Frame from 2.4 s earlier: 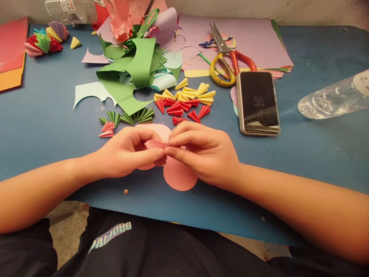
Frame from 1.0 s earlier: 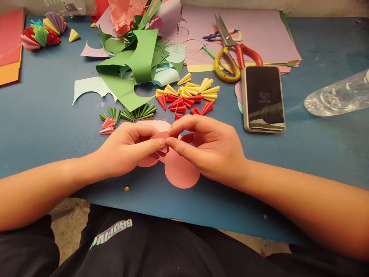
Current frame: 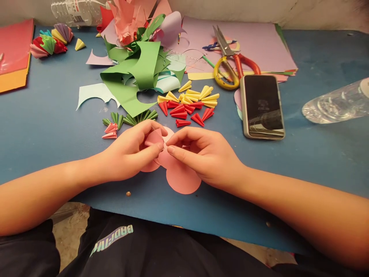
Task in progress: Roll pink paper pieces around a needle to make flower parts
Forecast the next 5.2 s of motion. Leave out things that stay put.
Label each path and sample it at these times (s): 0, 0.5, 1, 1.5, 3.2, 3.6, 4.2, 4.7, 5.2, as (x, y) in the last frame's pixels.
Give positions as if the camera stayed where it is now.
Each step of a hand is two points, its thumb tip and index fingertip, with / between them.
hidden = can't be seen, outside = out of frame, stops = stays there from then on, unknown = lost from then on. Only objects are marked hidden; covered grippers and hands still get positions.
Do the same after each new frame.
small pink paper piece: (155, 139) (163, 138) (165, 144) (166, 146) (158, 143) (161, 147) (162, 144) (160, 145) (159, 144)
thin metal needle: (167, 145) (175, 142) hidden hidden (176, 144) (172, 146) (180, 129) stops
left hand: (166, 147)/(163, 141) (173, 147)/(166, 149) (174, 150)/(166, 150) (176, 154)/(166, 156) (173, 152)/(161, 153) (174, 159)/(163, 156) (179, 156)/(163, 156) (175, 157)/(155, 158) (176, 156)/(162, 156)
right hand: (163, 150)/(167, 149) (165, 148)/(169, 145) (165, 155)/(173, 156) (169, 155)/(175, 158) (173, 145)/(180, 146) (165, 150)/(173, 140) (165, 148)/(174, 144) (163, 148)/(172, 152) (163, 151)/(168, 154)

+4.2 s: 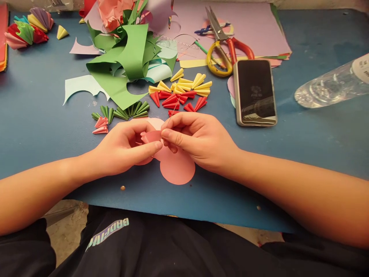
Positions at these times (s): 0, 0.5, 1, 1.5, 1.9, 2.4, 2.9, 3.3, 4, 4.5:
small pink paper piece: (152, 137) (150, 138) (148, 137) (153, 145) (154, 148) (157, 152) (158, 155) (159, 156) (161, 156) (166, 155)
thin metal needle: (169, 120) (170, 118) (171, 119) (177, 129) (180, 133) (183, 142) (188, 147) (187, 150) (192, 148) (197, 139)
left hand: (170, 148)/(154, 149) (165, 149)/(146, 151) (166, 148)/(152, 149) (168, 156)/(156, 156) (169, 160)/(157, 161) (173, 164)/(162, 162) (172, 166)/(162, 165) (170, 168)/(161, 166) (173, 170)/(167, 169) (172, 170)/(163, 165)
right hand: (153, 140)/(164, 136) (153, 141)/(163, 145) (152, 144)/(159, 146) (154, 151)/(164, 155) (158, 158)/(162, 155) (163, 161)/(165, 165) (164, 165)/(164, 170) (162, 166)/(167, 170) (171, 163)/(176, 172) (170, 159)/(185, 164)

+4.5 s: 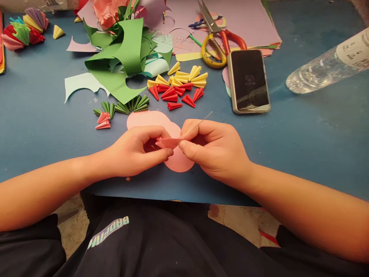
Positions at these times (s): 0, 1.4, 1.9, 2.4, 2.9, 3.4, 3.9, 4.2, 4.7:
thin metal needle: (197, 125) (186, 126) (191, 130) (188, 127) (182, 132) (181, 135) (186, 140) (183, 137) (183, 136)
left hand: (174, 157)/(166, 154) (174, 153)/(159, 152) (173, 151)/(161, 154) (168, 149)/(157, 149) (170, 148)/(158, 151) (170, 147)/(160, 152) (171, 150)/(159, 155) (169, 149)/(159, 154) (171, 145)/(160, 152)
right hand: (172, 146)/(187, 149) (170, 145)/(177, 148) (170, 145)/(180, 152) (175, 134)/(181, 137) (172, 133)/(176, 143) (165, 143)/(171, 147) (165, 146)/(176, 152) (168, 138)/(176, 150) (165, 144)/(172, 146)

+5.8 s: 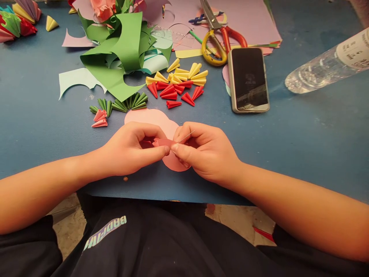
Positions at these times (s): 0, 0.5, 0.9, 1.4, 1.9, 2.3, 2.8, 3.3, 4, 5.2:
thin metal needle: (185, 137) (183, 135) (182, 129) (180, 133) (182, 127) (187, 126) (185, 128) (187, 131) stops
left hand: (170, 152)/(161, 156) (173, 152)/(169, 153) (169, 149)/(163, 153) (165, 153)/(165, 158) (169, 151)/(160, 155) (171, 151)/(164, 150) (169, 151)/(160, 153) (173, 154)/(162, 150) (173, 150)/(165, 145) (171, 147)/(167, 151)
right hand: (166, 152)/(182, 151) (170, 145)/(186, 151) (168, 143)/(176, 150) (169, 147)/(179, 152) (168, 143)/(176, 152) (167, 143)/(179, 150) (163, 145)/(179, 152) (164, 145)/(184, 154) (175, 133)/(179, 142) (168, 143)/(172, 144)

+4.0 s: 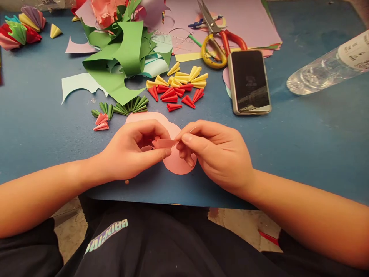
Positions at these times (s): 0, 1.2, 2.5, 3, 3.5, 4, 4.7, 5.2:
thin metal needle: (188, 132) (187, 134) (186, 137) (187, 136) (190, 132) (182, 131) (185, 132) (187, 124)
left hand: (174, 154)/(166, 148) (172, 150)/(168, 154) (171, 148)/(167, 154) (173, 149)/(170, 154) (173, 150)/(169, 153) (175, 149)/(168, 151) (175, 154)/(166, 154) (177, 157)/(169, 157)
right hand: (175, 136)/(180, 145) (168, 146)/(173, 148) (169, 146)/(188, 154) (169, 148)/(188, 153) (169, 144)/(187, 150) (165, 146)/(176, 147) (165, 152)/(182, 151) (167, 149)/(180, 147)

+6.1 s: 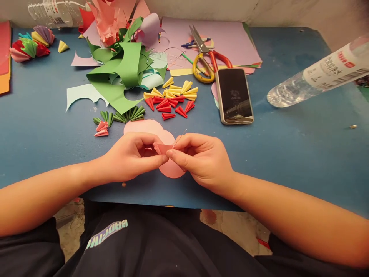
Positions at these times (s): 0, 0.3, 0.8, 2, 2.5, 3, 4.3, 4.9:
small pink paper piece: (164, 148) (161, 148) (160, 150) (158, 144) (152, 130) (149, 110) (158, 112) (158, 113)
left hand: (170, 163)/(163, 161) (170, 165)/(163, 162) (172, 164)/(162, 161) (167, 155)/(156, 153) (157, 145)/(151, 147) unknown
right hand: (162, 154)/(171, 155) (160, 153)/(172, 156) (158, 157)/(172, 157) (158, 152)/(162, 150) (153, 143)/(162, 142) (148, 110)/(165, 116) (158, 117)/(176, 121) (155, 122)/(176, 122)

